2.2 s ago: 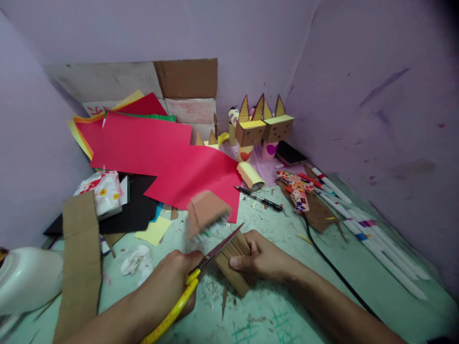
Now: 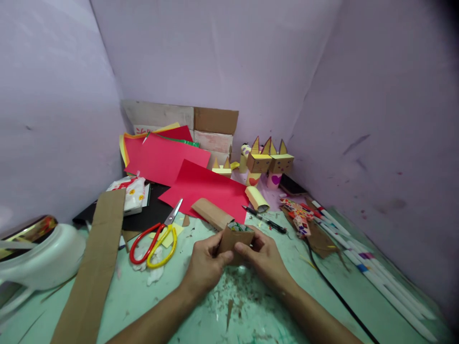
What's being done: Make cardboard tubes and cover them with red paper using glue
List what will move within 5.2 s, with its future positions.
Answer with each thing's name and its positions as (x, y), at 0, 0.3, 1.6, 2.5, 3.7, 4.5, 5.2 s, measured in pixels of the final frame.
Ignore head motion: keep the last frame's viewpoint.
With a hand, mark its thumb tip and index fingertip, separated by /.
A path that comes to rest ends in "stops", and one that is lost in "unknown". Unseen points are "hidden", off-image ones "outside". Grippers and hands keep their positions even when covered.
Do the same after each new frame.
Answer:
short cardboard tube: (236, 244) (221, 233) (223, 239) (224, 238) (214, 230) (225, 244) (189, 222)
yellow paper-covered tube: (257, 198) (255, 197) (242, 240) (243, 241) (260, 195) stops
left hand: (236, 253)/(238, 235) (227, 244)/(221, 224) (227, 259)/(226, 236) (228, 262)/(229, 236) (226, 247)/(219, 233) unknown
right hand: (235, 244)/(234, 232) (253, 202)/(257, 195) (239, 255)/(236, 235) (239, 256)/(235, 239) (231, 235)/(232, 213) (221, 260)/(224, 237) (241, 224)/(242, 219)

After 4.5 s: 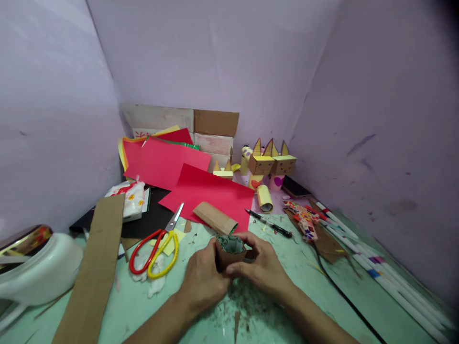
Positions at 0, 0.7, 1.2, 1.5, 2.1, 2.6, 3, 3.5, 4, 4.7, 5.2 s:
short cardboard tube: (230, 251) (191, 228) (159, 210) (180, 219) (209, 234) (213, 244) (215, 245) (219, 246) (211, 258) (210, 254) (236, 239)
long cardboard tube: (215, 218) (215, 218) (206, 216) (219, 213) (226, 229) (235, 240) (232, 241) (241, 211) (169, 233) (181, 230) (183, 223)
right hand: (227, 269)/(229, 244) (246, 229)/(247, 223) (211, 230)/(219, 214) (224, 218)/(224, 213) (232, 244)/(229, 226) (235, 270)/(234, 243) (233, 269)/(228, 239) (250, 231)/(245, 212) (190, 240)/(200, 216) (195, 263)/(209, 212) (220, 256)/(223, 231)

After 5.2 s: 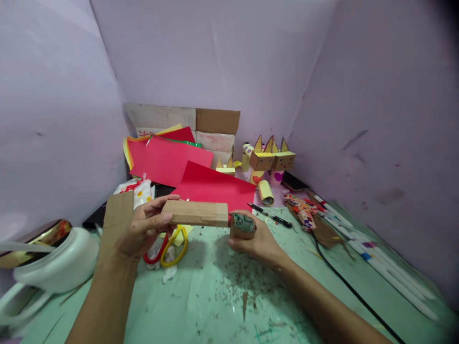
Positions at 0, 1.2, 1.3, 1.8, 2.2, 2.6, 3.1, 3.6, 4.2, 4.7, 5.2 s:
short cardboard tube: (242, 227) (250, 232) (250, 232) (219, 217) stops
long cardboard tube: (196, 213) (214, 217) (214, 217) (215, 219) (216, 218) (218, 218) (195, 218) (217, 259) (238, 254) (237, 261) (234, 239)
left hand: (174, 216)/(178, 200) (193, 219)/(194, 203) (194, 220)/(195, 204) (195, 223)/(197, 205) (195, 233)/(196, 205) (198, 231)/(196, 206) (195, 226)/(182, 201) (219, 250)/(224, 218) (233, 250)/(227, 261) (224, 239)/(222, 238) (246, 259)/(233, 219)
right hand: (228, 244)/(229, 222) (232, 247)/(234, 225) (233, 247)/(234, 223) (234, 225)/(235, 204) (236, 226)/(237, 209) (237, 225)/(239, 207) (236, 240)/(240, 207) (237, 229)/(239, 208) (235, 254)/(234, 248) (253, 255)/(227, 239) (222, 274)/(215, 222)

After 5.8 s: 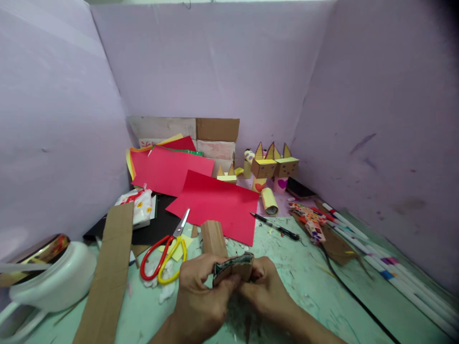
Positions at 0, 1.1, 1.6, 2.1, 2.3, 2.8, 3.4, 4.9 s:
short cardboard tube: (214, 239) (208, 233) (231, 255) (239, 248) (244, 249) (241, 256) (282, 227) (287, 223)
long cardboard tube: (233, 271) (174, 257) (210, 262) (206, 257) (182, 238) (169, 217) stops
red paper sheet: (215, 204) (215, 204) (215, 204) (215, 204) (215, 204) (215, 204) (219, 201) (234, 233)
left hand: (234, 271)/(238, 274) (177, 227)/(169, 226) (207, 235)/(201, 224) (194, 227)/(185, 220) (173, 220)/(166, 216) (156, 217)/(127, 211) (226, 235)/(232, 230) (198, 284)/(213, 279)
right hand: (223, 283)/(222, 291) (205, 248)/(218, 216) (231, 267)/(232, 241) (242, 243)/(239, 236) (244, 244)/(241, 237) (240, 261)/(237, 245) (279, 229)/(285, 213) (289, 220)/(290, 208)

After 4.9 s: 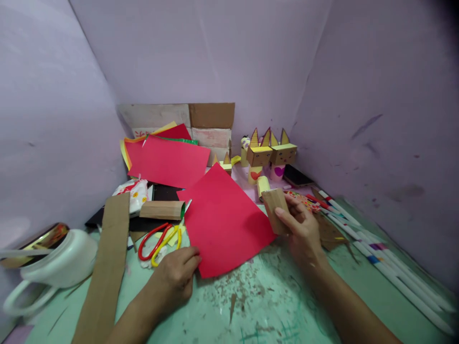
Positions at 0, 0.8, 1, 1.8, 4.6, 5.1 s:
red and yellow scissors: (165, 237) (165, 237) (165, 237) (165, 237) (162, 241) (159, 228)
short cardboard tube: (277, 211) (299, 256) stops
long cardboard tube: (162, 210) (169, 208) (169, 202) (193, 216) (140, 199) (133, 195)
red paper sheet: (224, 222) (224, 225) (223, 227) (220, 228) (214, 228) (214, 228)
left hand: (188, 267)/(202, 262) (167, 213)/(170, 203) (168, 209)/(168, 201) (189, 228)/(193, 212) (142, 199)/(144, 194) unknown
right hand: (277, 209)/(280, 196) (284, 256)/(268, 243) (262, 269)/(243, 256) (225, 276)/(221, 275) (171, 242)/(168, 242) (151, 241)/(148, 241)

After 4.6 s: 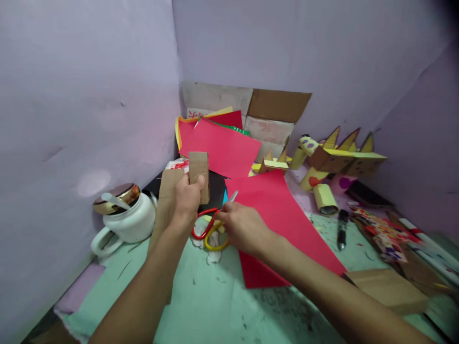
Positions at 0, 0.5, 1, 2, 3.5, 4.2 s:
red and yellow scissors: (214, 224) (212, 209) (210, 197) stops
long cardboard tube: (199, 177) (197, 171) (195, 165) (227, 183) (311, 260) (316, 268)
crumpled white tissue: (213, 251) (213, 251) (203, 233) outside (226, 268) (226, 268)
right hand: (226, 227)/(220, 226) (206, 220)/(201, 220) (212, 232)/(208, 230) outside (339, 300)/(328, 299) (343, 297)/(346, 264)

